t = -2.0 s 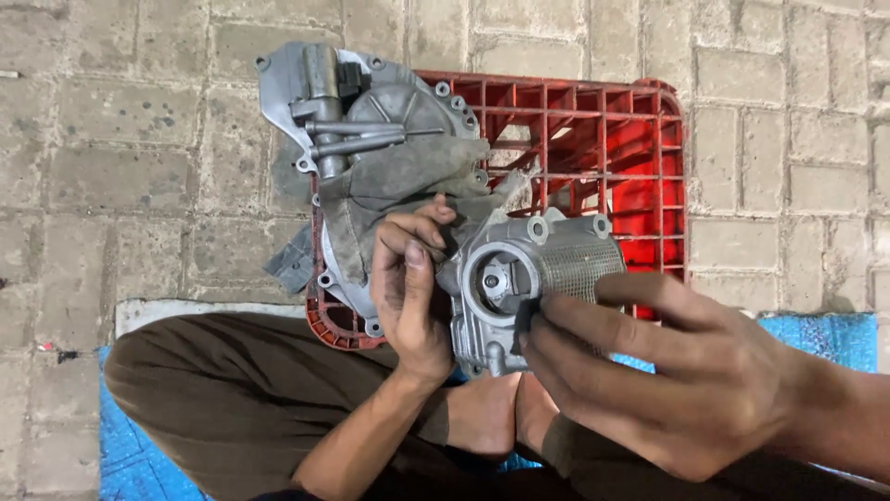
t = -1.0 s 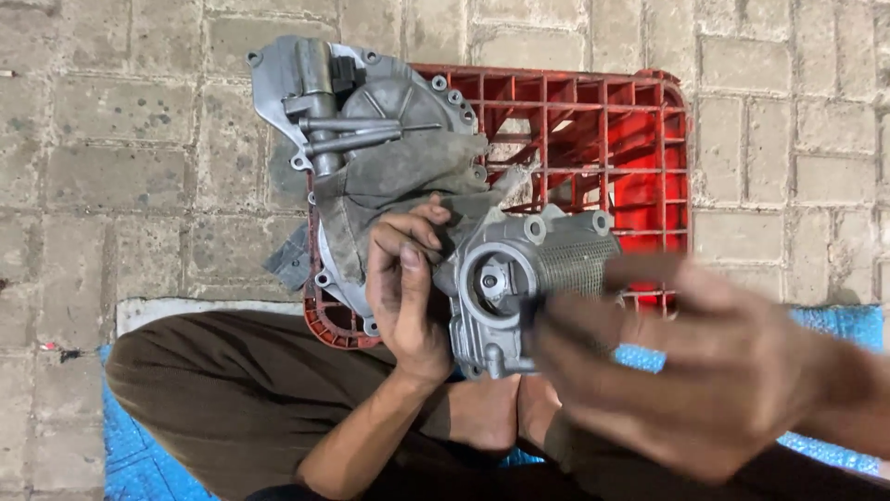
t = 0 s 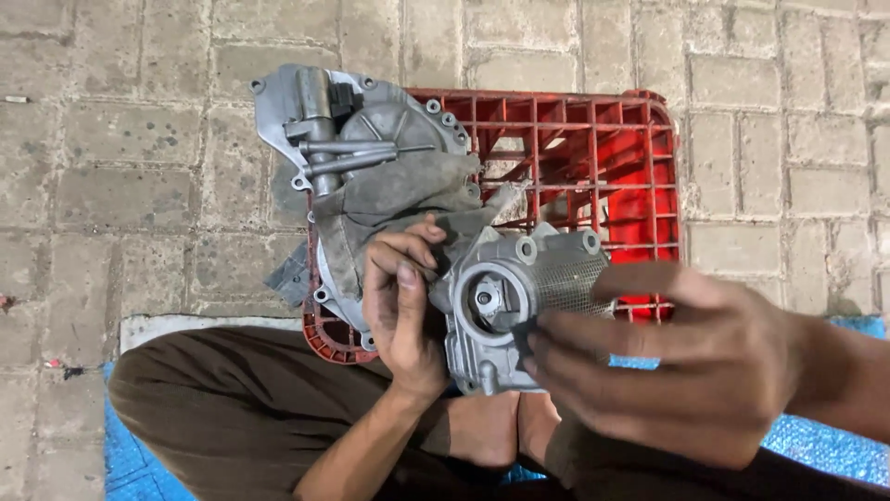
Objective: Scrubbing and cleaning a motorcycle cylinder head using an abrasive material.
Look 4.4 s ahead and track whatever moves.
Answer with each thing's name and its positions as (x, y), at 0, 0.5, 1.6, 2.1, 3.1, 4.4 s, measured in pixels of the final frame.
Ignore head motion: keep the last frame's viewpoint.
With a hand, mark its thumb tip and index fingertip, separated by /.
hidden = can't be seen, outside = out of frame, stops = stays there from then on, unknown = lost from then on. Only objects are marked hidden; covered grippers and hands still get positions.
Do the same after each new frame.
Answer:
small dark piece of sandpaper: (526, 338) (541, 246) (520, 334) (531, 319) hidden (512, 344)
right hand: (544, 362)/(546, 374) (529, 288)/(525, 297) (537, 386)/(512, 370) (572, 390)/(532, 359) (595, 401)/(526, 372) (552, 382)/(588, 407)

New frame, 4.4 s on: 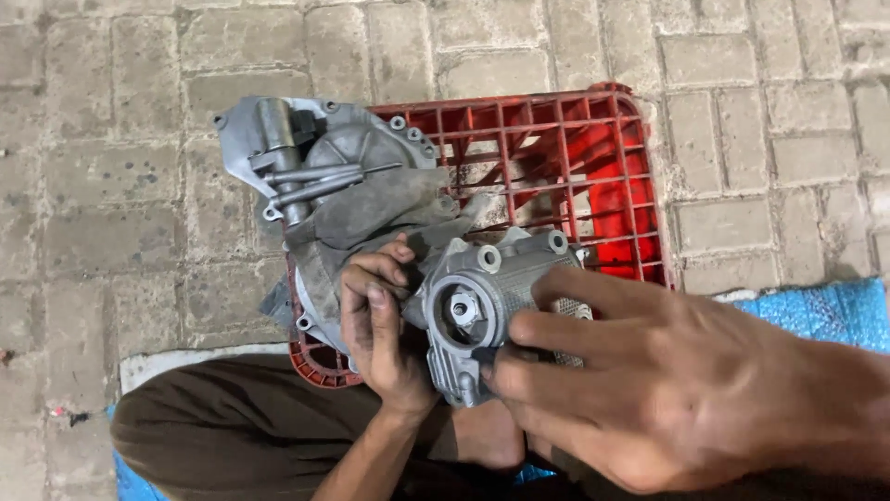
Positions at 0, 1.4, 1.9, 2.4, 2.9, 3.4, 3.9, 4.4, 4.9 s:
silver motorcycle cylinder head: (501, 317) (497, 318) (492, 321) (494, 325) (497, 326) (495, 327) (486, 330) (474, 321) (469, 332)
small dark piece of sandpaper: (487, 358) (595, 336) (587, 331) (578, 314) (561, 257) (534, 247) (531, 243) (558, 194) (564, 267)
left hand: (374, 293)/(388, 302) (364, 290)/(386, 289) (360, 295)/(376, 303) (358, 294)/(379, 302) (358, 293)/(377, 304) (360, 296)/(373, 305) (351, 298)/(366, 309) (341, 286)/(360, 294) (339, 291)/(345, 309)
right hand: (528, 392)/(564, 414) (609, 335)/(599, 318) (598, 335)/(594, 296) (580, 312)/(594, 280) (565, 258)/(573, 239) (541, 261)/(544, 240) (539, 256)/(549, 252) (555, 206)/(558, 201) (579, 287)/(579, 270)

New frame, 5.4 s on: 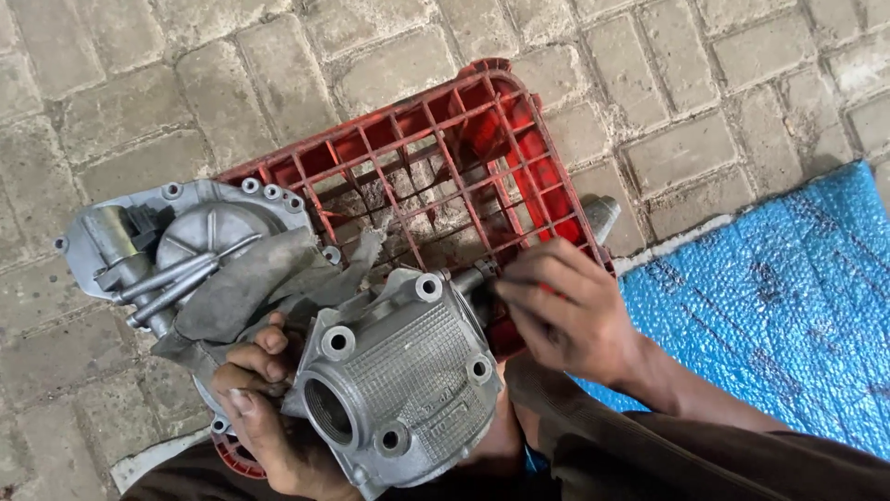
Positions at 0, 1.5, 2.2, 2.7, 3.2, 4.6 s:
silver motorcycle cylinder head: (398, 383) (411, 390) (418, 387) (426, 390) (411, 393) (400, 387)
small dark piece of sandpaper: (489, 289) (494, 297) hidden hidden (483, 291) (565, 309)
left hand: (242, 401)/(270, 392) (252, 408)/(277, 403) (262, 401)/(283, 397) (275, 402)/(294, 398) (261, 400)/(279, 401) (252, 399)/(281, 393)
right hand: (509, 308)/(496, 297) (511, 318)/(499, 304) (506, 316)/(460, 273) (504, 310)/(482, 291) (507, 295)/(501, 281) (598, 318)/(581, 299)

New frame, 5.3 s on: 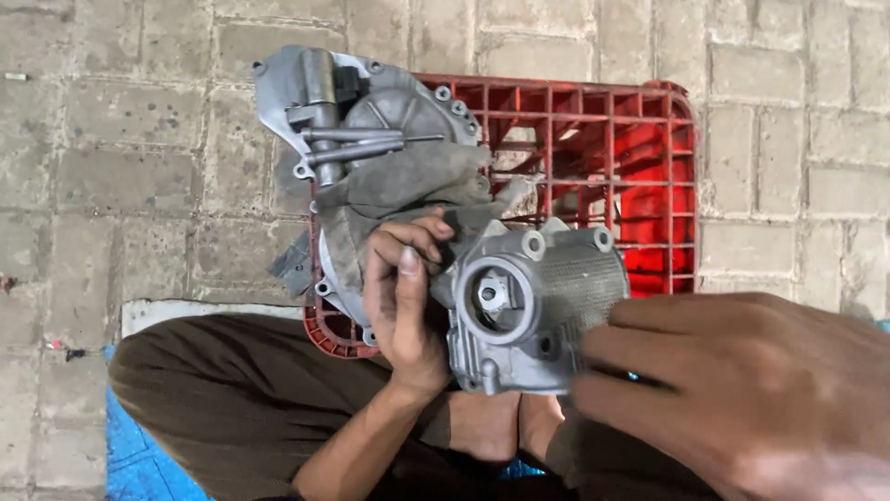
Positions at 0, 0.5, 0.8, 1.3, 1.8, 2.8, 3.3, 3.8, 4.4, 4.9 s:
silver motorcycle cylinder head: (534, 309) (528, 305) (514, 298) (514, 299) (504, 296) (516, 320) (534, 315) (550, 327) stops
small dark piece of sandpaper: hidden hidden hidden hidden hidden (492, 217) (530, 201) (475, 232) hidden hidden
left hand: (411, 255)/(423, 264) (415, 258)/(424, 266) (411, 257)/(419, 265) (403, 258)/(408, 268) (406, 258)/(410, 272) (403, 270)/(410, 282) (431, 259)/(429, 280) (462, 284)/(457, 293) (468, 288)/(469, 286) (463, 286)/(454, 291)
right hand: (632, 422)/(587, 394) (567, 423)/(546, 397) (499, 340)/(493, 350) (535, 415)/(535, 412) (511, 388)/(505, 384) (537, 291)/(527, 244) (583, 287)/(554, 242) (536, 249)/(470, 215) (543, 288)/(518, 310) (525, 277)/(528, 312)

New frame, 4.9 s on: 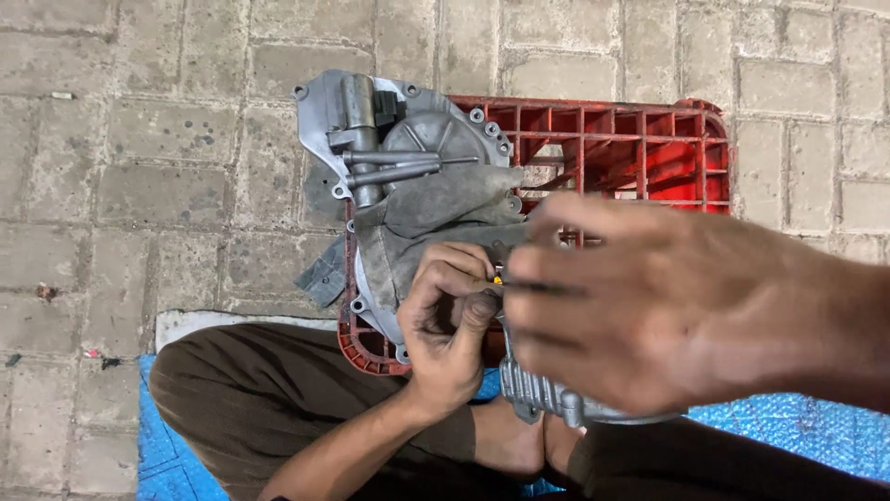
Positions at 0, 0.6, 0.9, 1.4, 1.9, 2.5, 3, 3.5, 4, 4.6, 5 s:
silver motorcycle cylinder head: (584, 348) (585, 349) (584, 352) (574, 348) (569, 335) (572, 338) (563, 339) (562, 337) (569, 327) (565, 341) (575, 322)
small dark piece of sandpaper: hidden hidden hidden hidden hidden (520, 274) (499, 314) hidden hidden hidden hidden
left hand: (493, 300)/(481, 304) (493, 295)/(478, 294) (480, 301)/(466, 301) (483, 296)/(464, 306) (467, 286)/(452, 295) (476, 286)/(458, 300) (476, 289)/(459, 306) (480, 293)/(463, 303) (481, 292)/(467, 303) (481, 303)/(466, 306) (486, 288)/(466, 303)
right hand: (555, 292)/(559, 327) (583, 276)/(563, 304) (566, 332)/(498, 326) (539, 351)/(482, 359) (594, 316)/(472, 293) (573, 278)/(539, 267) (516, 325)/(516, 323) (518, 350)/(493, 300) (479, 407)/(502, 327) (542, 319)/(499, 311) (509, 384)/(499, 364)

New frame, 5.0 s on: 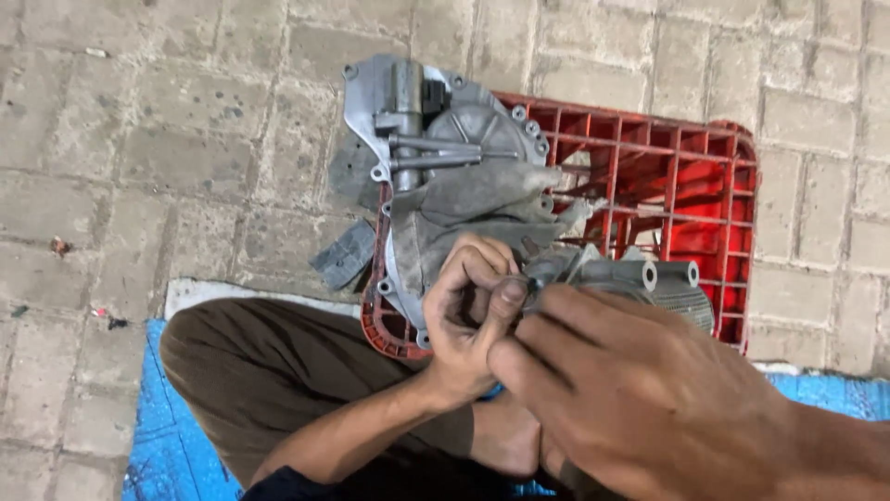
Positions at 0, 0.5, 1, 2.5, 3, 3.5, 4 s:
silver motorcycle cylinder head: (609, 323) (603, 336) (602, 338) (592, 327) (591, 324) (597, 323) (599, 321)
small dark piece of sandpaper: hidden (534, 220) (500, 274) (502, 320) (487, 319) stops
left hand: (521, 282)/(499, 296) (512, 280)/(495, 288) (508, 290)/(500, 245) (498, 338)/(480, 303) (502, 337)/(497, 320) (509, 330)/(502, 316) (507, 335)/(501, 313)
right hand: (539, 379)/(531, 358) (584, 241)/(577, 197) (544, 282)/(545, 271) (591, 248)/(573, 214) (587, 253)/(572, 219) (594, 246)/(569, 228) (597, 245)/(568, 228)

